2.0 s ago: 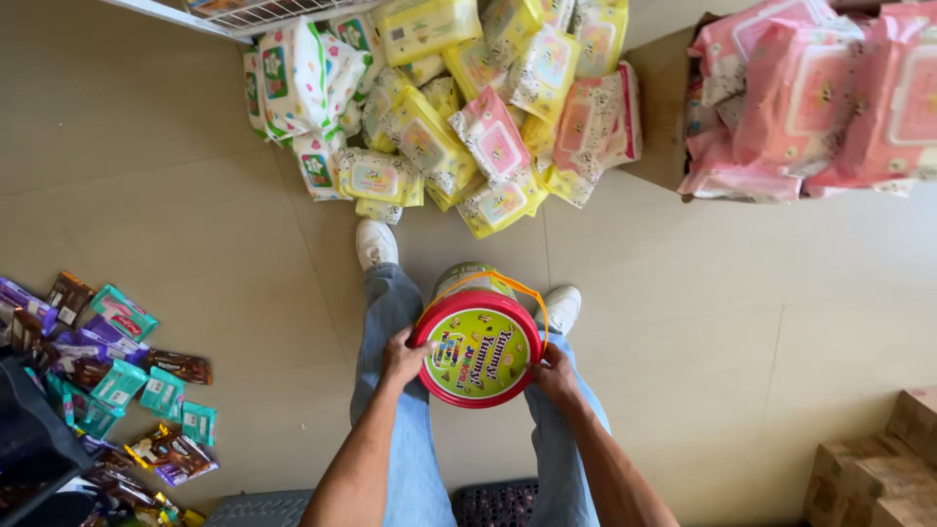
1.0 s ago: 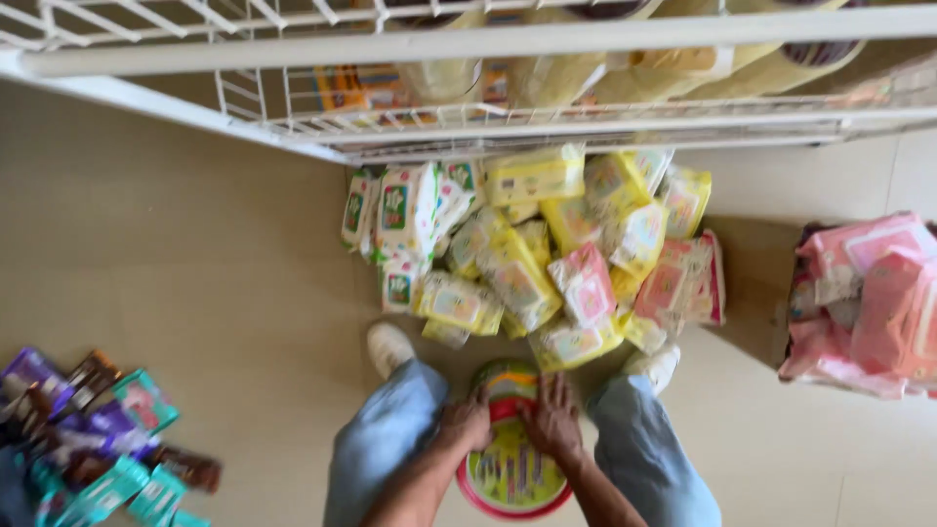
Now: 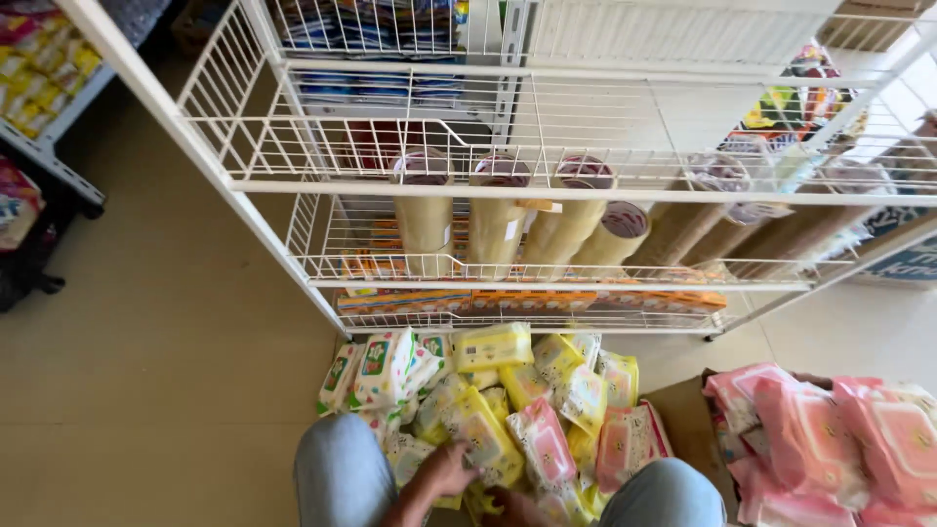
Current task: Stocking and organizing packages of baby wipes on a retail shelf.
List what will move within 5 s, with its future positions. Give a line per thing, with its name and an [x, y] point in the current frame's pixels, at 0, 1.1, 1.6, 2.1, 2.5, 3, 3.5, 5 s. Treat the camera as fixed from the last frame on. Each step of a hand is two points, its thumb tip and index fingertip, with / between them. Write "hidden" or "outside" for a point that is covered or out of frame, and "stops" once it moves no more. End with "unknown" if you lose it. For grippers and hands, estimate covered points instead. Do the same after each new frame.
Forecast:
white and green baby wipes pack: [384, 367] [384, 367] [384, 367] [384, 367] [394, 313] [393, 323] [437, 354] [491, 373]
left hand: [481, 475]/[470, 458] [458, 490]/[452, 470] [442, 501]/[444, 480] [414, 351]/[378, 340] [412, 333]/[367, 328] [411, 340]/[386, 343] [415, 338]/[394, 340] [461, 364]/[473, 356]

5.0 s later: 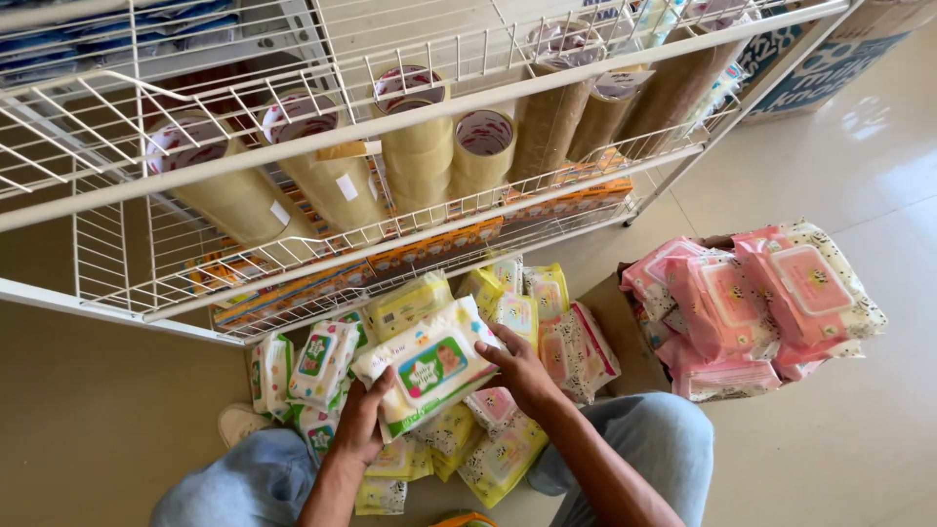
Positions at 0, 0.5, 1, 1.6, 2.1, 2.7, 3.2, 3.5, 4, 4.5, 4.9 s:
white and green baby wipes pack: [429, 367] [438, 359] [440, 364] [440, 366] [449, 348] [448, 343] [447, 344] [444, 347] [433, 350] [414, 350] [418, 331]
left hand: [392, 377]/[404, 357] [409, 363]/[401, 342] [414, 367]/[407, 347] [416, 372]/[410, 352] [412, 375]/[404, 341] [411, 378]/[398, 334] [390, 368]/[397, 346] [388, 367]/[393, 353] [380, 362]/[382, 352] [362, 359]/[363, 340] [393, 369]/[379, 335]
right hand: [477, 346]/[477, 328] [484, 326]/[479, 320] [484, 330]/[481, 322] [479, 337]/[481, 323] [492, 328]/[491, 316] [496, 324]/[492, 315] [495, 328]/[489, 314] [492, 332]/[487, 315] [481, 337]/[479, 318] [467, 338]/[460, 316] [467, 328]/[459, 303]

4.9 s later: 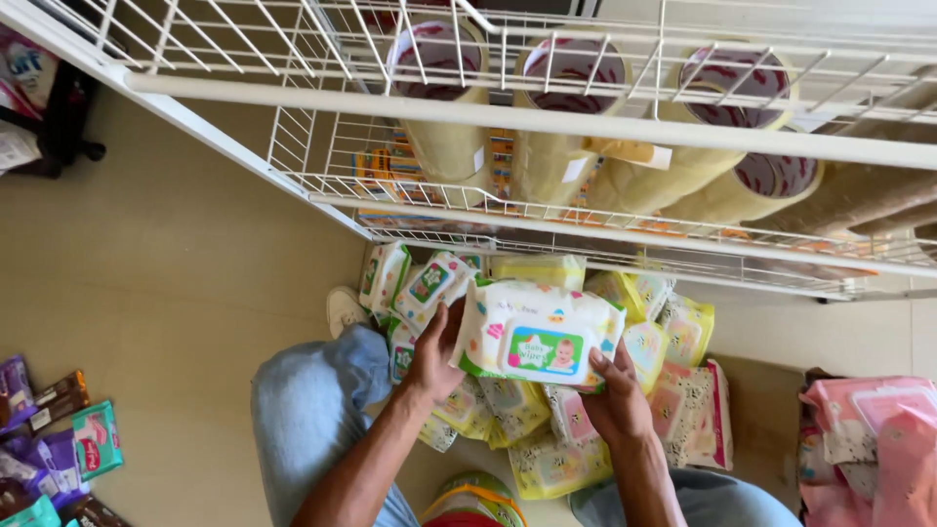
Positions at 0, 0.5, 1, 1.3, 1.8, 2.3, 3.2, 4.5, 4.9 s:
white and green baby wipes pack: [540, 335] [539, 320] [578, 373] [561, 442] [197, 164] outside outside outside [90, 5]
right hand: [592, 353]/[592, 317] [596, 347]/[592, 313] [633, 354]/[603, 329] [653, 436]/[626, 386] outside unknown

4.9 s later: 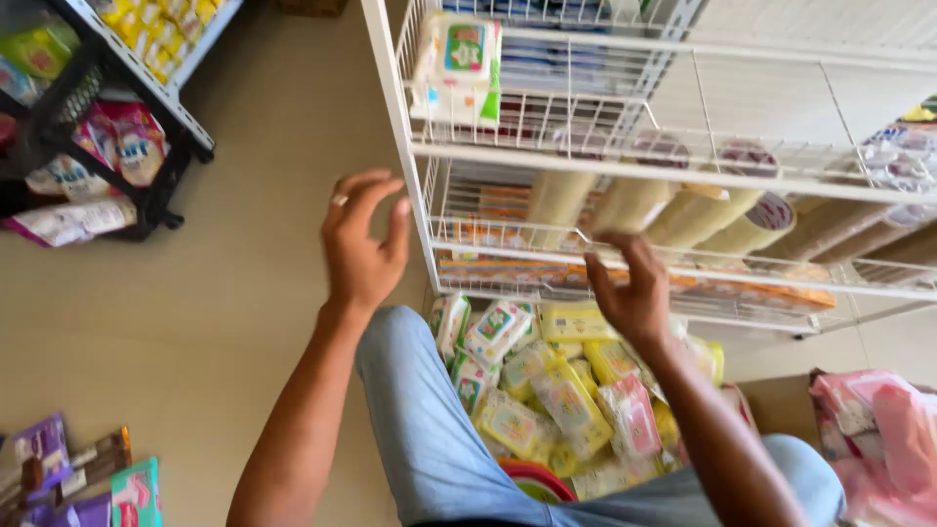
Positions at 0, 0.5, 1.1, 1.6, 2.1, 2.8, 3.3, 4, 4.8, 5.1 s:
white and green baby wipes pack: [496, 331] [496, 331] [517, 327] [511, 340] [513, 345] [557, 344] [622, 356] [669, 327] [569, 27] [554, 80]
left hand: [401, 197]/[396, 180] [319, 335]/[312, 323] [504, 343]/[494, 328] [499, 349]/[486, 331] [504, 349]/[491, 354] [537, 310]/[534, 306] [558, 334]/[563, 336] [550, 323]/[555, 260] [569, 12]/[557, 27] [555, 75]/[537, 80]
right hand: [592, 253]/[600, 236] [617, 397]/[621, 386] [546, 380]/[550, 380] [525, 368]/[532, 367] [508, 367]/[512, 362] [573, 377]/[577, 354] [677, 371]/[649, 354] [758, 300]/[734, 268] [612, 8]/[611, 9] [579, 64]/[575, 74]

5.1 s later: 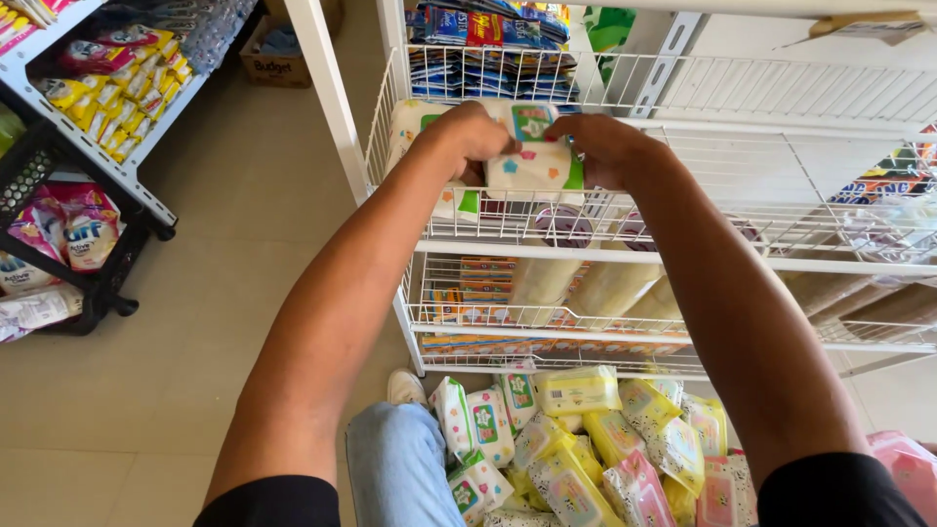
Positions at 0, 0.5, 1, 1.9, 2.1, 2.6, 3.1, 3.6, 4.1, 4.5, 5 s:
white and green baby wipes pack: [419, 143] [419, 143] [447, 158] [445, 154] [446, 152] [421, 164] stops
white and green baby wipes pack: [527, 149] [533, 165] [524, 158] [523, 155] [522, 153] [519, 170] stops
white and green baby wipes pack: [477, 489] [477, 489] [477, 489] [477, 489] [477, 489] [477, 489] [477, 489] [477, 489] [467, 464] [466, 470] [469, 472]
left hand: [528, 145]/[510, 148] [499, 151]/[487, 132] [446, 160]/[436, 132] [438, 163]/[451, 141] [441, 164]/[450, 145] [480, 146]/[470, 104] [545, 324]/[542, 309] [481, 425]/[475, 427] [468, 471]/[453, 434] [468, 469]/[457, 448] [467, 468]/[457, 452]
right hand: [549, 134]/[546, 141] [550, 155]/[539, 143] [578, 182]/[539, 156] [548, 159]/[546, 146] [562, 172]/[545, 153] [572, 115]/[588, 103] [607, 337]/[636, 303] [521, 458]/[532, 447] [488, 479]/[496, 467] [484, 491]/[488, 484] [490, 493]/[490, 488]

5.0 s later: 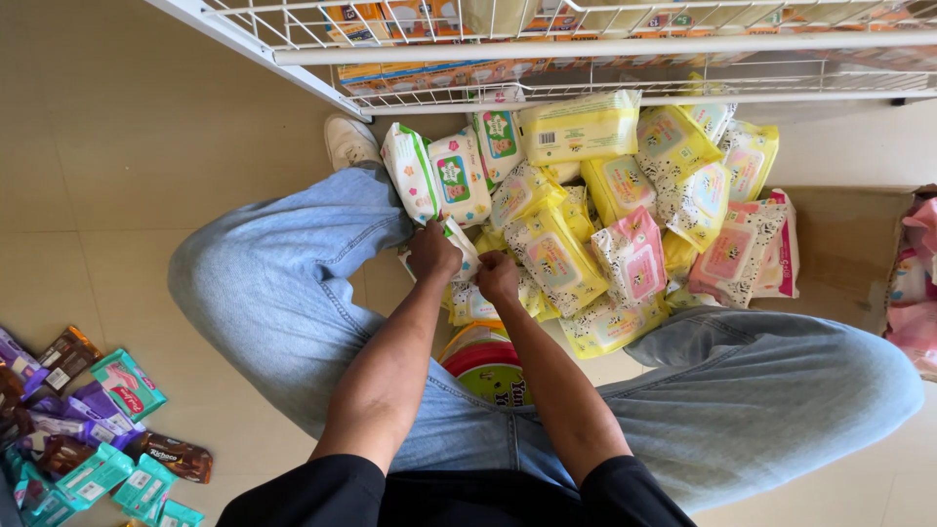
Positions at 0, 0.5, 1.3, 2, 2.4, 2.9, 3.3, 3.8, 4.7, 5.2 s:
white and green baby wipes pack: [452, 250] [454, 249] [489, 305] hidden hidden hidden hidden hidden hidden hidden
left hand: [449, 247]/[437, 231] [458, 238]/[457, 236] [466, 228]/[464, 232] [456, 70]/[469, 78] [476, 282]/[533, 82] unknown
right hand: [480, 265]/[480, 259] [477, 263]/[476, 254] [515, 238]/[518, 212] [564, 317]/[559, 211] [697, 278]/[693, 194] unknown

